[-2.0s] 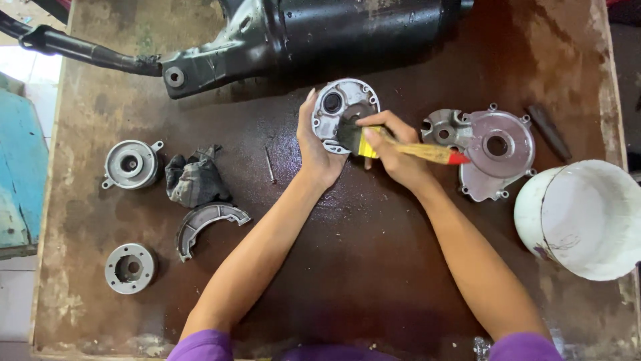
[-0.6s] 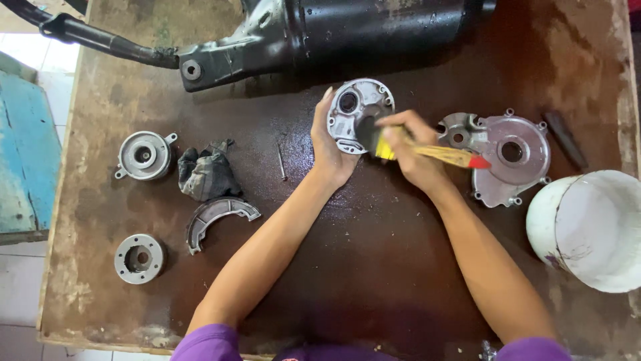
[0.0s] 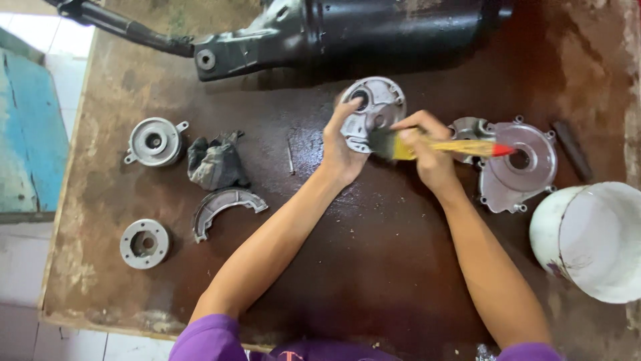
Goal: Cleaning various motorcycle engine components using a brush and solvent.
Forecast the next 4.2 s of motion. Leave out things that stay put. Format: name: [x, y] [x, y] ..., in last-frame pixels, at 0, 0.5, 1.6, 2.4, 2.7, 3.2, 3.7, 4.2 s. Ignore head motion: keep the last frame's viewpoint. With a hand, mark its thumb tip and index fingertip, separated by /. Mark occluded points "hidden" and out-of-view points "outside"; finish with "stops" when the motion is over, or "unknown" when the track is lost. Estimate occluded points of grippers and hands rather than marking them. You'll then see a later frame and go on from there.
yellow paintbrush with red tip: [437, 146] [397, 133] [293, 172] outside outside [456, 150] [453, 143] [447, 152]
round silver gear cover with off-centre hole: [372, 113] [320, 110] [232, 124] stops
curved metal brake shoe: [222, 202] [222, 202] [257, 199] [449, 159] [457, 153] [391, 125] [383, 123] [379, 127]
left hand: [353, 98]/[372, 88] [298, 93]/[294, 79] [243, 218]/[234, 184] [461, 150]/[471, 130] [442, 110]/[477, 119] [380, 94]/[407, 92] [371, 96]/[395, 90] [367, 102]/[389, 93]
right hand: [406, 134]/[398, 134] [368, 112]/[361, 108] [253, 162]/[254, 158] [629, 187]/[634, 186] [623, 181]/[621, 182] [417, 123]/[417, 115] [415, 122]/[413, 122] [408, 134]/[407, 130]

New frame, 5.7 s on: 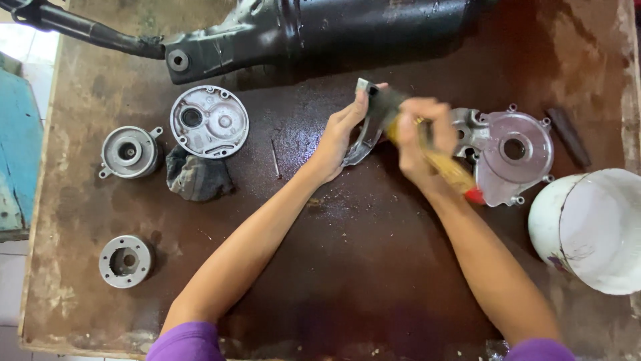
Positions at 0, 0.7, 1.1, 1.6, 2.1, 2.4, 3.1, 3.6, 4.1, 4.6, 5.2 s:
yellow paintbrush with red tip: [426, 150] [420, 173] [427, 144] [435, 145] [416, 160] [418, 154] [426, 147] [432, 139] [438, 132] [425, 137] [435, 130]
left hand: [359, 93]/[384, 88] [350, 94]/[376, 85] [339, 86]/[370, 79] [349, 91]/[374, 85] stops
right hand: [397, 120]/[403, 119] [386, 143]/[392, 137] [381, 122]/[392, 111] [388, 124]/[393, 122] [378, 132]/[382, 129] [375, 132]/[380, 130] [381, 128]/[385, 127] [383, 125]/[389, 121] [385, 120]/[394, 116] [381, 127]/[389, 121] [386, 117]/[389, 116]

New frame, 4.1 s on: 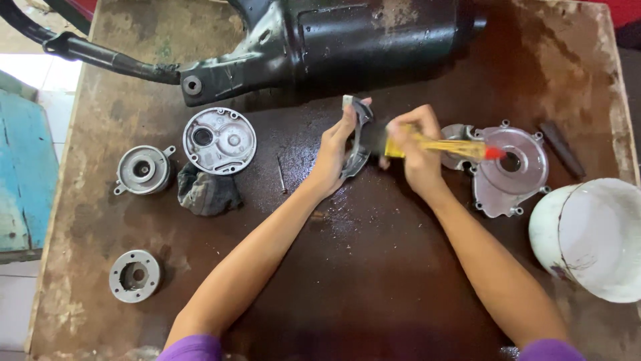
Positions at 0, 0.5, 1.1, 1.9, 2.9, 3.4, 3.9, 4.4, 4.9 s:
yellow paintbrush with red tip: [433, 145] [421, 150] [430, 143] [426, 153] [409, 175] [424, 157] [429, 148] [414, 159] [415, 166]
right hand: [382, 135]/[390, 131] [378, 142]/[386, 136] [382, 132]/[386, 131] [377, 141]/[382, 138] [369, 154]/[374, 148] [381, 139]/[383, 134] [382, 135]/[385, 132] [374, 147]/[380, 142] [378, 144]/[382, 140]

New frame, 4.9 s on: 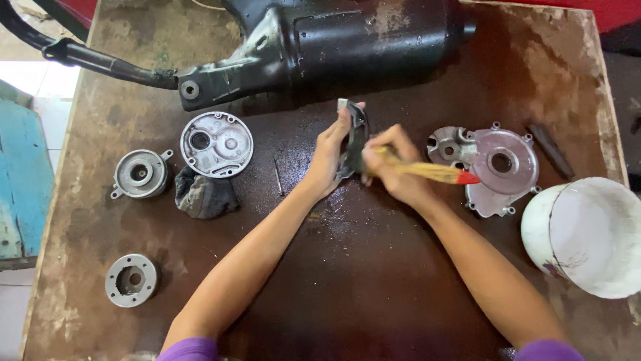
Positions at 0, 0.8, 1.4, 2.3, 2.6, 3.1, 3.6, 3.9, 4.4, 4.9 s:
yellow paintbrush with red tip: [411, 168] [422, 155] [419, 159] [410, 168] [411, 168] [425, 149] [416, 154] [417, 152] [411, 166] [418, 162]

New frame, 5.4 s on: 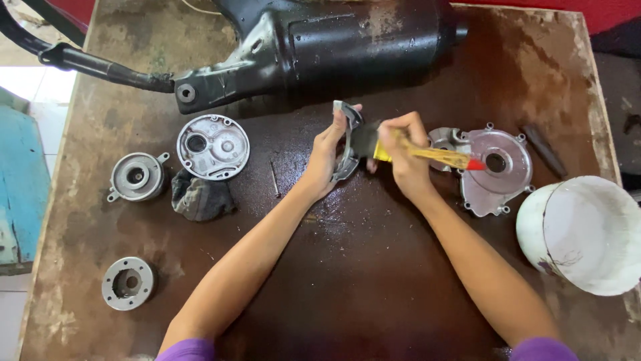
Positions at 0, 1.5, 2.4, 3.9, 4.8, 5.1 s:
yellow paintbrush with red tip: [417, 151] [415, 151] [414, 155] [411, 160] [401, 165] [402, 162]
right hand: [372, 138]/[376, 136] [372, 137]/[373, 136] [374, 139]/[374, 135] [374, 142]/[371, 140] [366, 147]/[365, 147] [367, 148]/[366, 148]

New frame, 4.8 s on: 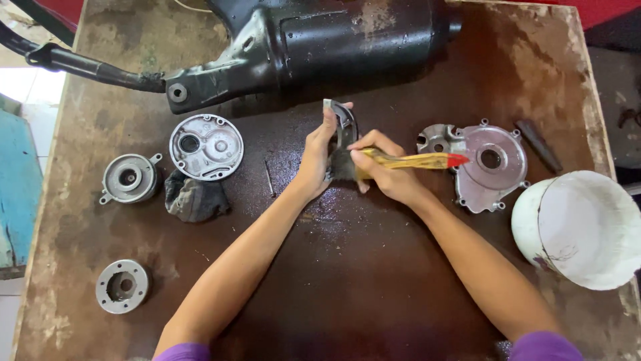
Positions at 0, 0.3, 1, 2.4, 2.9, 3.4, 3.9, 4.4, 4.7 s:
yellow paintbrush with red tip: [399, 162] [400, 159] [411, 156] [399, 169] [231, 192] [187, 203] [457, 160] [627, 207] [615, 210]
curved metal brake shoe: [346, 137] [345, 138] [349, 139] [344, 137] [117, 181] [110, 214] [92, 237] [92, 237] hidden
left hand: [326, 110]/[354, 108] [325, 111]/[353, 107] [331, 113]/[356, 110] [339, 128]/[341, 110] [130, 189]/[109, 162] [126, 213]/[95, 194] [394, 198]/[395, 166] [501, 174]/[474, 134] [499, 186]/[478, 144]
right hand: [363, 145]/[363, 144] [364, 146]/[363, 146] [369, 139]/[369, 137] [353, 159]/[353, 155] [180, 194]/[180, 187] [139, 207]/[144, 196] [403, 142]/[412, 133] [574, 178]/[584, 179] [570, 185]/[574, 190]

